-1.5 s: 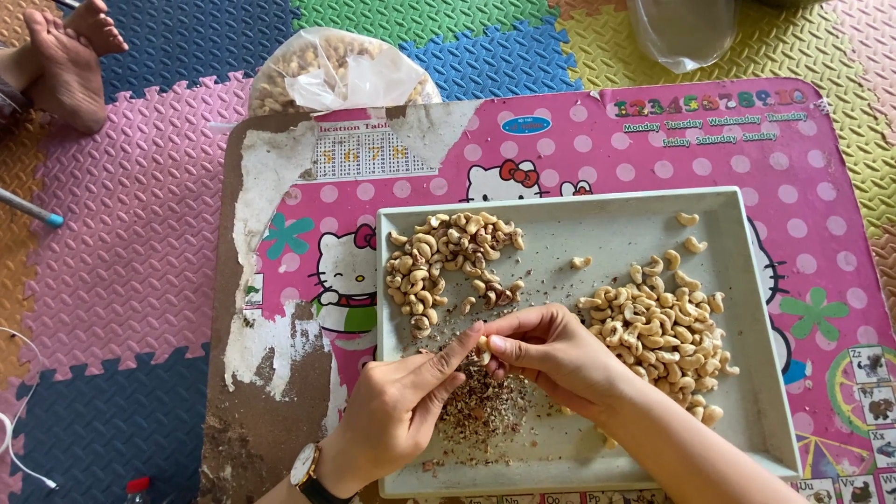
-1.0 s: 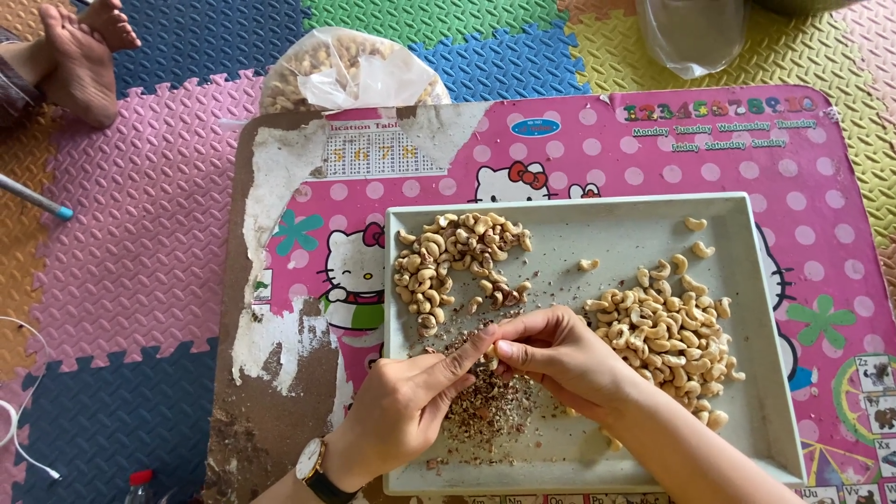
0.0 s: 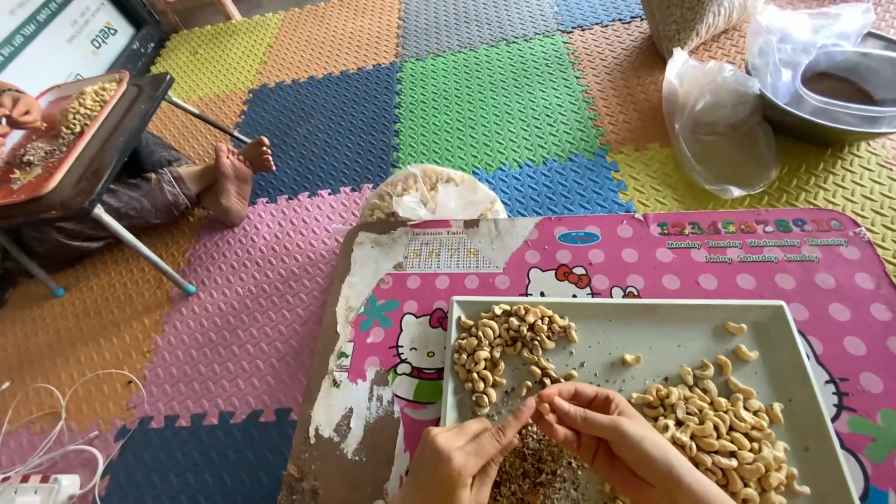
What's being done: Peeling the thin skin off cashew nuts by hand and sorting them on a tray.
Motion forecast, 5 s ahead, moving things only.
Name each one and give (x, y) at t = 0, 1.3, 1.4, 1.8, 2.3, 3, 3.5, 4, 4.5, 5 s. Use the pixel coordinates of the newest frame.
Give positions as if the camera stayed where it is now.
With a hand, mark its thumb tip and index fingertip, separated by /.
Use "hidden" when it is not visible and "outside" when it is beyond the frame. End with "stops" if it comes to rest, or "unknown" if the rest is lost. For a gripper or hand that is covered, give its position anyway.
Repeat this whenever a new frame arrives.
small dark peeling knife: hidden hidden hidden hidden hidden hidden hidden (504, 453) (515, 462) (535, 473)
cashew nut: (542, 407) (534, 425) (534, 426) (532, 428) (533, 426) (533, 427) (534, 434) hidden hidden hidden
pale cashew nut: (631, 360) (631, 360) (631, 360) (631, 360) (631, 360) (631, 360) (631, 360) (631, 360) (625, 355) (657, 357)
left hand: (506, 441)/(526, 401) (500, 439)/(524, 401) (505, 439)/(526, 401) (496, 435)/(525, 401) (499, 444)/(527, 403) (503, 440)/(525, 396) (509, 429)/(514, 387) (520, 454)/(495, 463) (518, 464)/(509, 464) (538, 483)/(529, 464)
right hand: (556, 407)/(539, 396) (540, 436)/(531, 420) (543, 438)/(533, 416) (539, 442)/(533, 422) (538, 442)/(536, 419) (546, 433)/(528, 418) (536, 454)/(534, 441) (695, 426)/(687, 413) (635, 354)/(612, 350) (539, 364)/(548, 369)

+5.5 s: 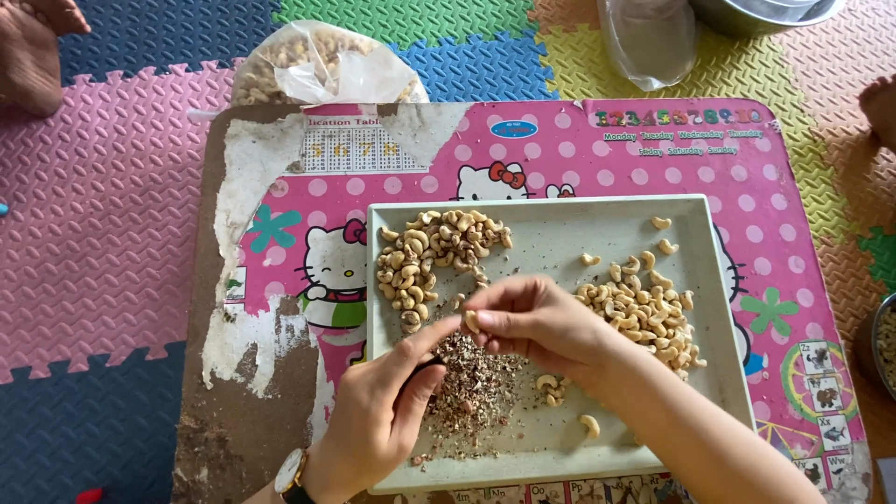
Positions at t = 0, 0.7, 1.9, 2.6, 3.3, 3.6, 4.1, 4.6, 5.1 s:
cashew nut: (472, 321) (478, 337) (539, 315) hidden hidden hidden hidden hidden hidden
cashew nut: hidden hidden hidden hidden (464, 232) (471, 285) (477, 319) (464, 327) (469, 330)
left hand: (439, 374)/(450, 324) (452, 365)/(473, 329) (454, 377)/(469, 332) (454, 384)/(474, 340) (456, 388)/(479, 344) (449, 386)/(458, 336) (433, 370)/(438, 315) (438, 370)/(446, 317) (447, 363)/(460, 311)
right hand: (480, 322)/(466, 312) (490, 345)/(466, 327) (552, 328)/(539, 313) (620, 306)/(616, 293) (466, 241)/(465, 229) (481, 305)/(475, 284) (481, 316)/(471, 303) (472, 345)/(464, 322) (474, 357)/(467, 318)

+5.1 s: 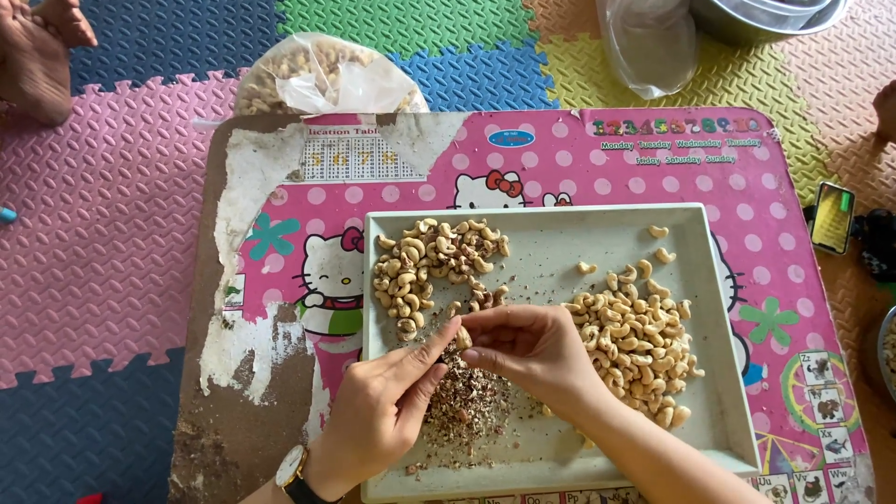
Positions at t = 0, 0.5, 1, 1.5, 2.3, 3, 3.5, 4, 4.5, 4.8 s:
small dark peeling knife: (440, 361) hidden hidden hidden hidden (445, 379) (462, 405) (425, 370) hidden hidden
left hand: (441, 373)/(454, 320) (427, 373)/(453, 328) (425, 371)/(455, 330) (419, 372)/(456, 333) (417, 369)/(455, 335) (440, 382)/(445, 373) (460, 408)/(461, 383) (431, 381)/(437, 326) (444, 384)/(454, 336) (439, 381)/(453, 333)
right hand: (468, 367)/(462, 327) (463, 366)/(464, 325) (461, 366)/(465, 330) (460, 367)/(464, 333) (466, 372)/(462, 334) (622, 337)/(617, 313) (460, 291)/(467, 289) (462, 346)/(457, 336) (478, 349)/(463, 334) (476, 356)/(459, 336)

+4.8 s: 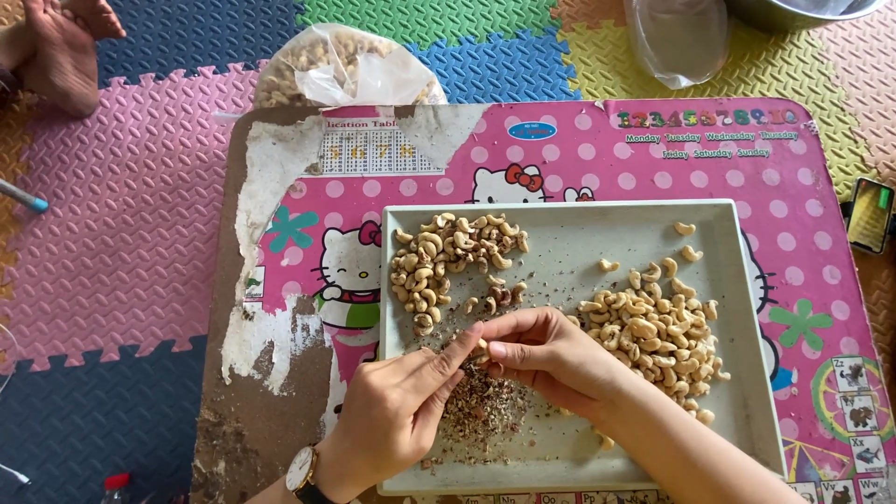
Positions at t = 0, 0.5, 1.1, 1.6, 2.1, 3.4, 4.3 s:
small dark peeling knife: hidden hidden hidden hidden hidden (415, 361) (440, 370)
cashew nut: (482, 346) (481, 351) (476, 354) (478, 339) (494, 328) hidden hidden
left hand: (456, 378)/(471, 330) (434, 374)/(476, 330) (429, 371)/(471, 332) (453, 369)/(466, 319) (449, 371)/(463, 318) (434, 366)/(416, 302) (452, 377)/(448, 321)
right hand: (493, 353)/(476, 332) (493, 355)/(481, 343) (488, 359)/(472, 339) (489, 344)/(470, 323) (500, 328)/(496, 322) (609, 327)/(601, 308) (498, 337)/(479, 323)

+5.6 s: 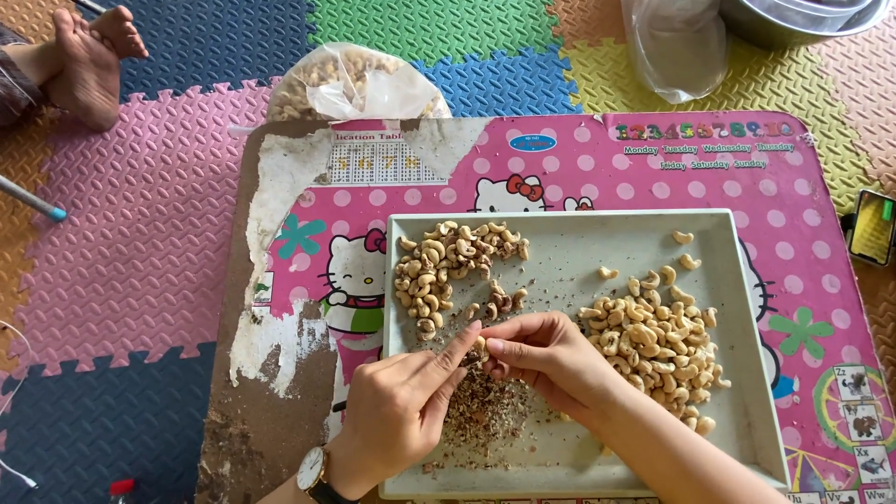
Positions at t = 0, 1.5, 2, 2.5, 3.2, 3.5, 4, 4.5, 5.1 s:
right hand: (493, 350)/(480, 338) (496, 357)/(477, 327) (489, 374)/(479, 345) (486, 370)/(475, 343) (491, 365)/(470, 346) (487, 369)/(467, 347) (486, 372)/(467, 353) (487, 361)/(468, 337) (494, 360)/(480, 327)

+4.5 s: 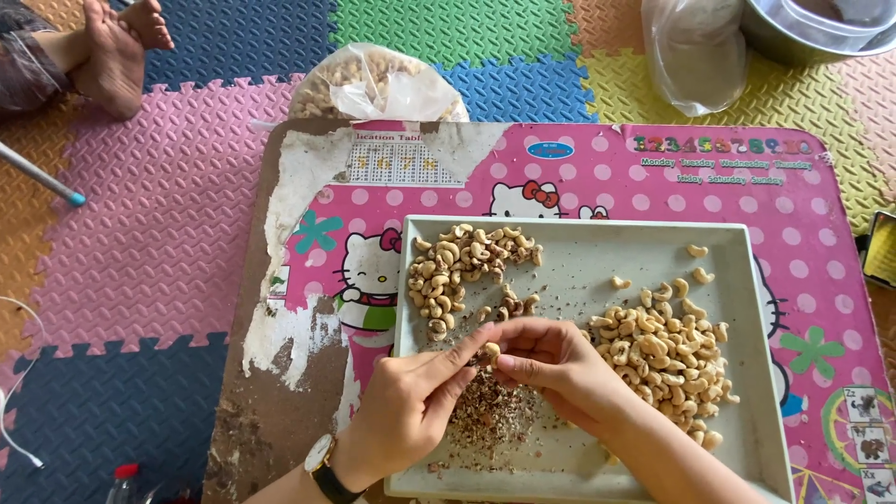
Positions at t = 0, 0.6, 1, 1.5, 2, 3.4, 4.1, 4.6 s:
left hand: (471, 373)/(487, 327) (471, 375)/(484, 325) (474, 378)/(485, 328) (459, 369)/(484, 331) (459, 376)/(486, 330) (471, 374)/(486, 325) (451, 363)/(487, 326) (456, 374)/(488, 328)
right hand: (499, 364)/(481, 339) (506, 364)/(493, 330) (506, 369)/(492, 339) (506, 366)/(492, 345) (503, 374)/(495, 346) (499, 375)/(491, 343) (504, 370)/(496, 349) (501, 371)/(498, 344)

